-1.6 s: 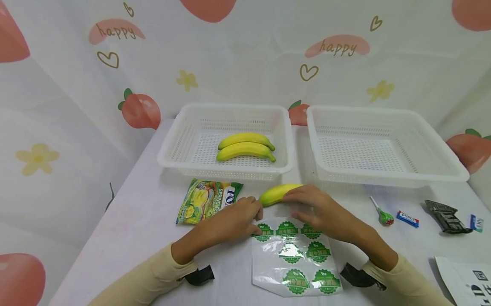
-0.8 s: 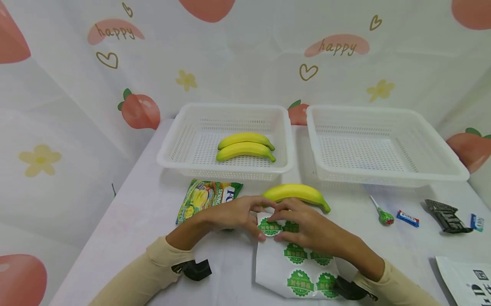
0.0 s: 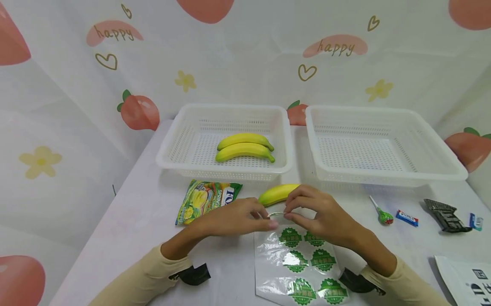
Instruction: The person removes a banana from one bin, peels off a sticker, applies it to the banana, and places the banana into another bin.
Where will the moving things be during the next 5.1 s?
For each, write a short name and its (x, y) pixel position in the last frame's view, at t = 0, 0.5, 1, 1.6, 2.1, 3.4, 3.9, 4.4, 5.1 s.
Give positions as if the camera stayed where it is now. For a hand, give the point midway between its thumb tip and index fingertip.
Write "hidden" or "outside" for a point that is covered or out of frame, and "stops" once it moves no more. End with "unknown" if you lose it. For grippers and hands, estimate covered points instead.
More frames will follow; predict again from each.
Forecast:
yellow banana: (292, 191) (292, 191) (292, 191) (294, 193) (294, 194) (292, 198) (292, 198) (292, 199) (299, 203)
round green sticker: (277, 215) (278, 210) (288, 198) (292, 190) (292, 193) (289, 198) (287, 198) (288, 199) (295, 202)
left hand: (271, 228) (269, 216) (280, 202) (287, 189) (284, 196) (285, 200) (287, 201) (281, 204) (327, 173)
right hand: (284, 221) (289, 209) (294, 196) (300, 188) (299, 190) (291, 203) (289, 202) (293, 206) (294, 199)

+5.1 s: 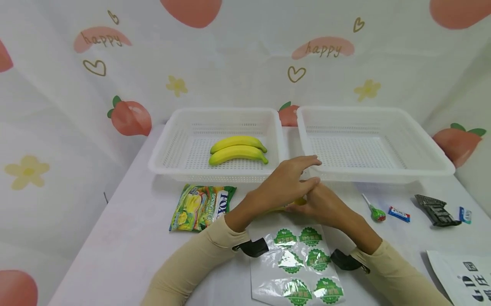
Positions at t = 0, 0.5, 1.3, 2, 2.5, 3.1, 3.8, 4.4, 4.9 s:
yellow banana: (293, 204) (294, 208) (359, 143) (349, 153) (345, 163) stops
round green sticker: (289, 203) (295, 205) (364, 140) (349, 150) (344, 161) stops
left hand: (319, 173) (318, 169) (319, 170) (319, 171) (320, 172) (321, 173) (309, 200) (239, 173) (238, 175)
right hand: (288, 200) (302, 206) (372, 145) (358, 153) (355, 164) (344, 157) (338, 169) (338, 170) (324, 162)

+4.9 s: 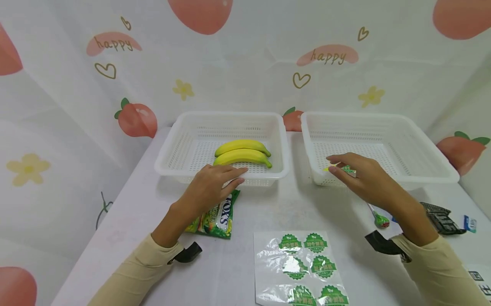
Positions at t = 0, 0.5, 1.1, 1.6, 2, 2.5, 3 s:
yellow banana: (243, 156) (243, 156) (243, 156) (242, 156) (241, 159) (240, 158) (242, 135)
right hand: (328, 166) (273, 140) (243, 140) (244, 150) (245, 155) (247, 161) (252, 140)

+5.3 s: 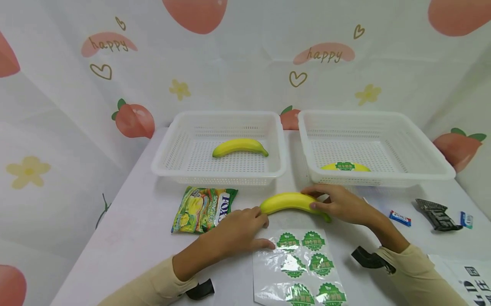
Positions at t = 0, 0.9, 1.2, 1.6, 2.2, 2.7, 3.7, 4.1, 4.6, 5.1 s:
round green sticker: (288, 242) (284, 234) (282, 230) (281, 226) (281, 227) (283, 219) (289, 203) stops
white sheet of green stickers: (295, 268) (287, 259) (287, 258) (284, 255) (285, 259) (288, 262) stops
left hand: (268, 239) (268, 234) (270, 228) (270, 221) (271, 229) (273, 224) (277, 208) (286, 197) (285, 199) (284, 207)
right hand: (303, 202) (298, 202) (289, 225) (282, 234) (290, 229) (291, 222) (297, 203) (301, 199) (298, 199) (289, 206)

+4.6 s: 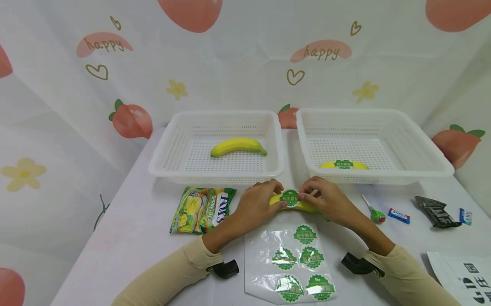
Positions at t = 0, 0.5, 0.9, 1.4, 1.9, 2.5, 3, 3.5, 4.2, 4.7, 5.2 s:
yellow banana: (293, 201) (292, 201) (291, 203) (291, 203) (292, 205) (292, 205) (294, 205) (299, 209) (334, 197) (377, 134) (356, 128)
round green sticker: (289, 198) (291, 200) (292, 202) (288, 203) (288, 204) (288, 204) (290, 204) (297, 208) (331, 197) (379, 132) (356, 125)
left hand: (284, 198) (283, 206) (286, 205) (287, 206) (282, 209) (284, 208) (288, 203) (322, 171) (316, 169) stops
right hand: (297, 198) (288, 205) (288, 207) (289, 207) (292, 210) (291, 209) (297, 209) (303, 212) (345, 197) (391, 135) (368, 130)

